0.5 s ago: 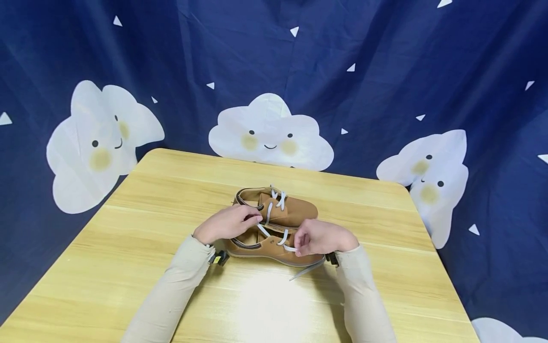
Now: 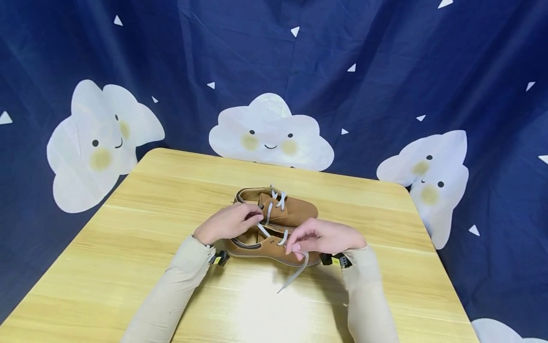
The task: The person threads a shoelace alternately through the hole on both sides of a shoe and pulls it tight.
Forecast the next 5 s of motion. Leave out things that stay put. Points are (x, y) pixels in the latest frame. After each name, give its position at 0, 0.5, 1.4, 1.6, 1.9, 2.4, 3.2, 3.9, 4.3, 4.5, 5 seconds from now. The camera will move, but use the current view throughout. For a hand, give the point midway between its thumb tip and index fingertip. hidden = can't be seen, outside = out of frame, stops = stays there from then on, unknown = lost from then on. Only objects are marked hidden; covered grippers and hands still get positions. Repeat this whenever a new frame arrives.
white shoelace: (297, 252) (293, 241) (291, 224) (292, 222) (289, 215) (286, 225) (293, 225) (290, 228) (295, 230) (292, 231) (297, 235)
left hand: (261, 220) (265, 217) (289, 237) (289, 234) (288, 222) (288, 218) (281, 215) (285, 216) (285, 219) (275, 225) (269, 229)
right hand: (289, 253) (290, 241) (310, 186) (318, 180) (316, 178) (283, 212) (286, 201) (279, 208) (279, 211) (284, 209) (284, 212)

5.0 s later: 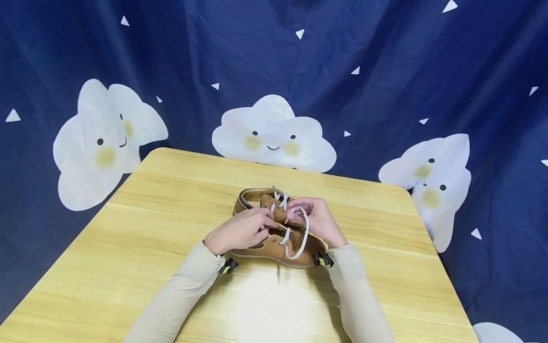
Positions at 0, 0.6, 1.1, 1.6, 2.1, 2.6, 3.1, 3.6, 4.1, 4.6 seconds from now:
white shoelace: (300, 235) (296, 238) (296, 240) (295, 240) (295, 240) (292, 240) (291, 239) (285, 238) (279, 239) (278, 240)
left hand: (272, 230) (271, 231) (266, 240) (283, 247) (284, 243) (280, 241) (279, 254) (270, 271) (259, 277) (255, 278)
right hand: (286, 212) (282, 220) (282, 226) (281, 225) (283, 226) (296, 247) stops

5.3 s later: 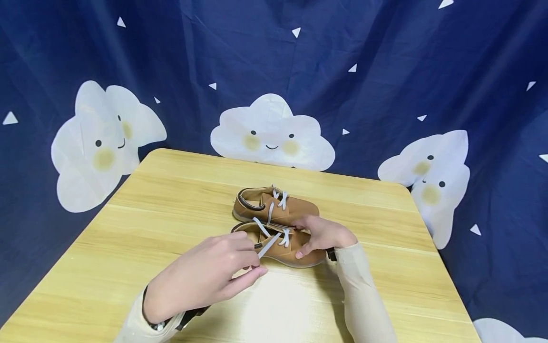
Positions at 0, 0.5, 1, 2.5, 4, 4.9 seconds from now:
white shoelace: (276, 238) (267, 250) (286, 229) (282, 240) (277, 237) (274, 244)
left hand: (258, 275) (263, 275) (266, 238) (266, 247) (256, 267) (239, 285)
right hand: (290, 240) (255, 254) (283, 202) (274, 232) (289, 249) (290, 247)

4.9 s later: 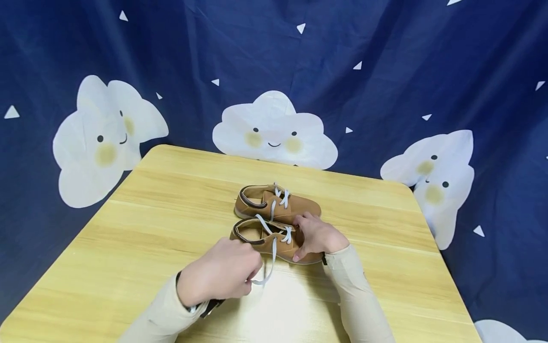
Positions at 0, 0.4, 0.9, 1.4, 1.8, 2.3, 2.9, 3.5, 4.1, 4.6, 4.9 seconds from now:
white shoelace: (277, 243) (280, 241) (280, 241) (280, 241) (280, 241) (276, 240) (276, 240) (276, 239) (274, 232) (281, 226) (285, 231)
left hand: (241, 284) (264, 262) (271, 252) (268, 254) (266, 255) (259, 255) (253, 258) (247, 245) (252, 236) (269, 231) (271, 228)
right hand: (292, 245) (292, 242) (275, 231) (279, 238) (278, 238) (290, 234) (294, 242) (269, 224) (257, 210) (281, 181) (289, 194)

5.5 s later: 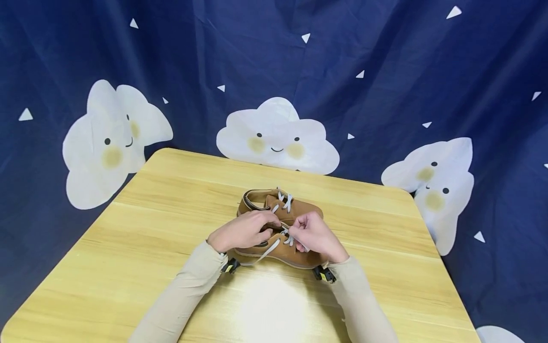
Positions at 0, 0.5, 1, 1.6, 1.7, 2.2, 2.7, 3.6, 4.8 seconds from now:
left hand: (275, 229) (275, 230) (274, 231) (277, 226) (277, 222) (263, 192) (252, 210) (273, 230) (266, 236)
right hand: (292, 236) (286, 236) (281, 235) (285, 235) (285, 235) (292, 249) (291, 255) (291, 255) (299, 251)

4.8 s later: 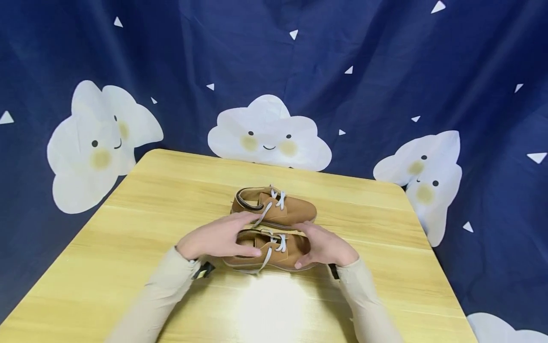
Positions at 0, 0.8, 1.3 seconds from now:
brown leather shoe: (271, 252) (272, 246) (272, 237)
white shoelace: (275, 243) (274, 237) (273, 230)
left hand: (259, 234) (234, 240) (235, 230)
right hand: (292, 248) (305, 251) (305, 242)

